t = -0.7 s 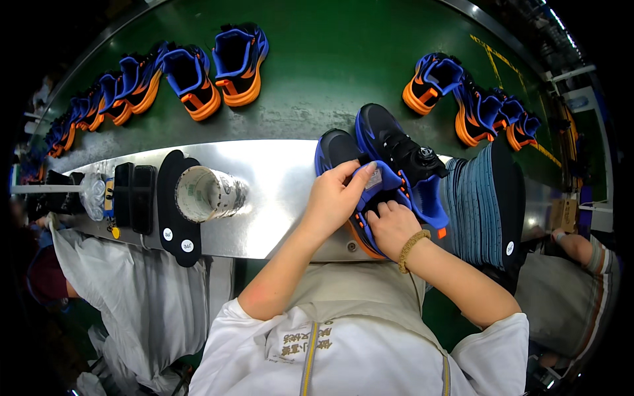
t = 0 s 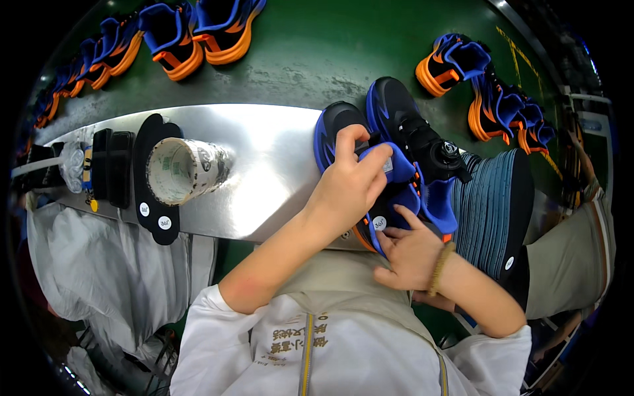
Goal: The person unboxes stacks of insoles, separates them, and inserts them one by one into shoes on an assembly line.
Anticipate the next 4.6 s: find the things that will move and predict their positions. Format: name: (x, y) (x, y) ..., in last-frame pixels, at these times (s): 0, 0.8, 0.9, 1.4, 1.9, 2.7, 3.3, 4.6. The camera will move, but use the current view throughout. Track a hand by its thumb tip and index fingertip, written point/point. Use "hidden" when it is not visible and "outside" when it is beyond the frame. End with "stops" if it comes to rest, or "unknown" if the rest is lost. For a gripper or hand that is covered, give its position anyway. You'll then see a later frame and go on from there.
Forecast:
black, blue and orange sneaker: (365, 183) (359, 183) (363, 186) (389, 195) stops
black, blue and orange sneaker: (418, 153) (418, 153) (418, 153) (428, 161) (418, 168) (421, 170) (419, 176) (444, 183)
black insole with white sticker: (381, 209) (395, 213) stops
black insole with blue underside: hidden (552, 220) (552, 220) (544, 232) (519, 267) (470, 193) (449, 193) (504, 196)
left hand: (380, 171)/(382, 146) (341, 169)/(356, 158) (342, 168)/(355, 157) (467, 192)/(476, 165) (465, 129)/(434, 132) (463, 143)/(438, 152) (461, 151)/(439, 153) (478, 170)/(483, 161)
right hand: (382, 259)/(384, 230) (473, 255)/(481, 242) (526, 233)/(535, 220) (535, 248)/(539, 239) (490, 249)/(484, 250) (448, 214)/(449, 212) (433, 217)/(435, 213) (464, 243)/(477, 225)

